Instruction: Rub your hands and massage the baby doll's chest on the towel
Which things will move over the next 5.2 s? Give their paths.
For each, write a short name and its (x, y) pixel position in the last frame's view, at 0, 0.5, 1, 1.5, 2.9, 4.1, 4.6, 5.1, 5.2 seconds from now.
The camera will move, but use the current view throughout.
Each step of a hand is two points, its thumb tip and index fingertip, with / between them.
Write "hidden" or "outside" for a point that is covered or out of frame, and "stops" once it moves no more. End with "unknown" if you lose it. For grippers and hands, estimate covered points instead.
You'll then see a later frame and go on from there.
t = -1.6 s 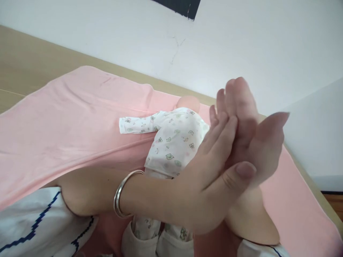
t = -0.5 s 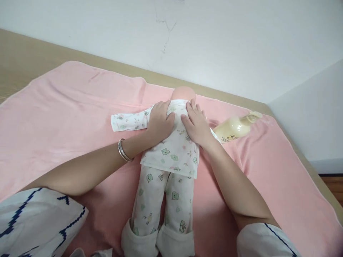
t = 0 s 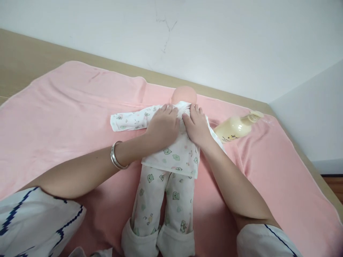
right hand: (183, 112)/(188, 103) (183, 117)/(184, 112) (181, 121)/(184, 114) (184, 112)/(186, 113) (180, 120)/(181, 113) (184, 112)/(187, 106) (183, 116)/(183, 112) (183, 112)/(183, 110) (182, 115)/(184, 110)

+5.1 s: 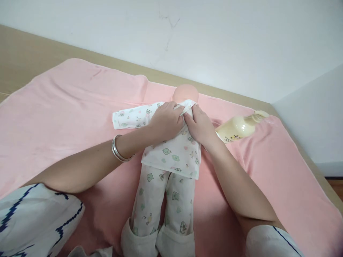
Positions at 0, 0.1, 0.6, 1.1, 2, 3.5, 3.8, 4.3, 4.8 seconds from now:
left hand: (179, 114)/(181, 116) (178, 113)/(178, 114) (180, 115)/(182, 114) (178, 110)/(176, 111) (177, 112)/(176, 115) (178, 112)/(182, 111) (176, 108)/(176, 111) (177, 113)/(177, 116) (175, 109)/(177, 106)

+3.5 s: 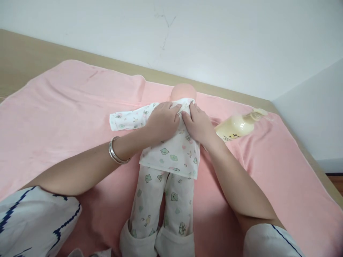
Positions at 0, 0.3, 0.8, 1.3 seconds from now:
left hand: (175, 112)/(179, 111) (173, 108)/(174, 111) (174, 112)/(175, 115) (173, 108)/(174, 106)
right hand: (183, 110)/(186, 104) (180, 117)/(178, 111) (181, 114)/(182, 107) (183, 110)/(185, 104)

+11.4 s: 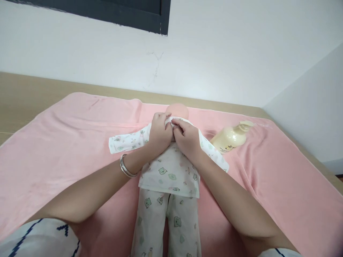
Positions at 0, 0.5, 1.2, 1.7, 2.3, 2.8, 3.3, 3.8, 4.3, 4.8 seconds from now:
left hand: (166, 123)/(171, 116) (165, 130)/(168, 124) (166, 129)/(169, 127) (166, 127)/(166, 134) (167, 127)/(168, 135) (168, 127)/(170, 126) (173, 136)/(175, 132) (171, 131)/(170, 132) (170, 130)/(169, 136) (171, 129)/(171, 127)
right hand: (177, 126)/(168, 120) (168, 145)/(167, 130) (173, 133)/(174, 122) (171, 143)/(176, 129) (173, 140)/(178, 127) (177, 130)/(181, 122) (178, 129)/(179, 129) (179, 131)/(177, 133) (175, 136)/(175, 132) (178, 128)/(183, 122)

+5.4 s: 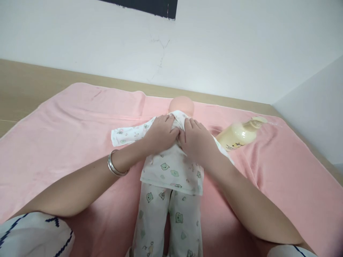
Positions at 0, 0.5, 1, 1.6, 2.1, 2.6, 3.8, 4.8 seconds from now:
left hand: (174, 126)/(176, 128) (178, 130)/(181, 125) (172, 121)/(172, 126) (173, 123)/(173, 124) (173, 121)/(171, 127) (176, 127)/(177, 125) (170, 123)/(173, 129) (169, 122)/(172, 119)
right hand: (180, 129)/(184, 120) (184, 123)/(185, 118) (179, 127)/(180, 120) (181, 124)/(182, 121) (179, 129)/(182, 119) (183, 125)/(186, 120) (177, 131)/(180, 120) (188, 124)/(188, 109)

